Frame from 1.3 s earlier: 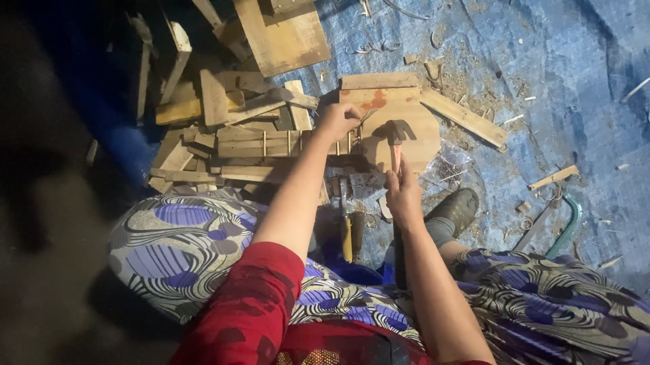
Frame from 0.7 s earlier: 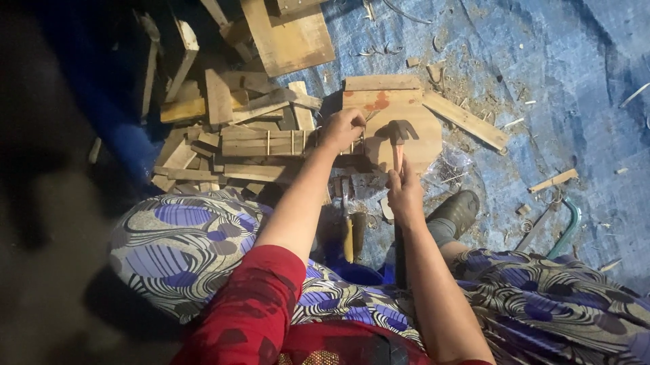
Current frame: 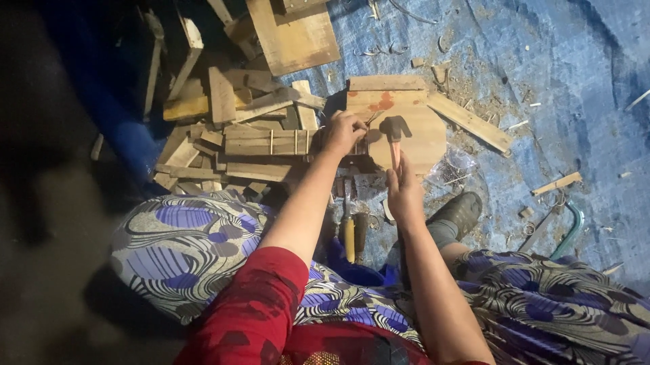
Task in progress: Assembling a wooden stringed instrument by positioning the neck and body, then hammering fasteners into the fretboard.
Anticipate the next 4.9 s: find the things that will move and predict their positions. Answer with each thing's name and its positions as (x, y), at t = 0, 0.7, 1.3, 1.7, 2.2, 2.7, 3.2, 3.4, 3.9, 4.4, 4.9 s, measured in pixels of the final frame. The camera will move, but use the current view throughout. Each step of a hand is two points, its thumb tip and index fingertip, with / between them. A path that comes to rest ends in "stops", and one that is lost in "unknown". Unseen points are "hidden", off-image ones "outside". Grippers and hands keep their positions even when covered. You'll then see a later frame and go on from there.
claw hammer with orange and black handle: (395, 155) (396, 147) (381, 150) (401, 150) (524, 245) (536, 269) (450, 221) (469, 222) (447, 190) (419, 160) (394, 151)
right hand: (389, 170)/(400, 152) (388, 166)/(403, 138) (380, 171)/(388, 139) (394, 173)/(410, 144) (499, 268)/(511, 223) (515, 296)/(537, 250) (447, 247)/(459, 211) (461, 253)/(474, 211) (438, 222)/(453, 178) (410, 181)/(428, 155) (389, 172)/(401, 148)

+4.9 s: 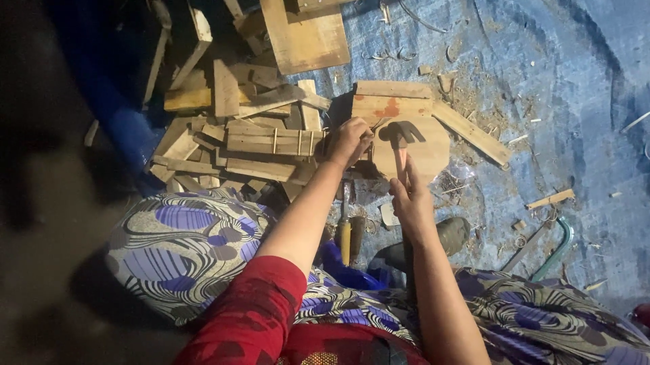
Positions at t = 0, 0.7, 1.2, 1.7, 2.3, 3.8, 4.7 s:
claw hammer with orange and black handle: (401, 160) (390, 150) (429, 169) (426, 171) (426, 165) (401, 159) (411, 155)
left hand: (375, 134)/(370, 137) (366, 132)/(372, 134) (377, 119)/(380, 121) (376, 114)/(373, 114) (370, 132)/(371, 128) (376, 139)/(373, 136) (370, 142)/(370, 138)
right hand: (395, 180)/(409, 158) (389, 176)/(400, 142) (421, 189)/(439, 163) (420, 189)/(438, 165) (419, 182)/(437, 158) (395, 178)/(410, 150) (407, 176)/(420, 147)

